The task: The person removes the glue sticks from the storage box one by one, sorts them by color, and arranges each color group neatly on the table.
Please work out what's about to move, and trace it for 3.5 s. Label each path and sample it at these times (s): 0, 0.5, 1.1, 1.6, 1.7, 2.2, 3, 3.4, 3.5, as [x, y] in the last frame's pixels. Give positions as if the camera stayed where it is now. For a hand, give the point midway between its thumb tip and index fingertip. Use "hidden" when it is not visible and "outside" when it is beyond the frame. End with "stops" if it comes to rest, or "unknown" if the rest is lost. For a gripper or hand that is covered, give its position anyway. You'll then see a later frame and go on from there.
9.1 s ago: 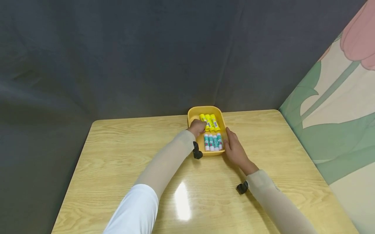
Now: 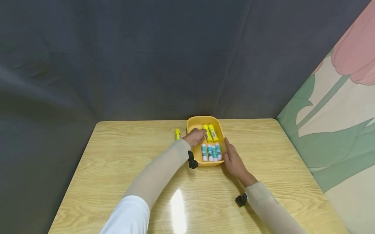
left hand: [208, 132] [210, 136] [213, 135] [216, 134] [216, 133] [216, 133] [215, 131] [215, 129] [215, 128]

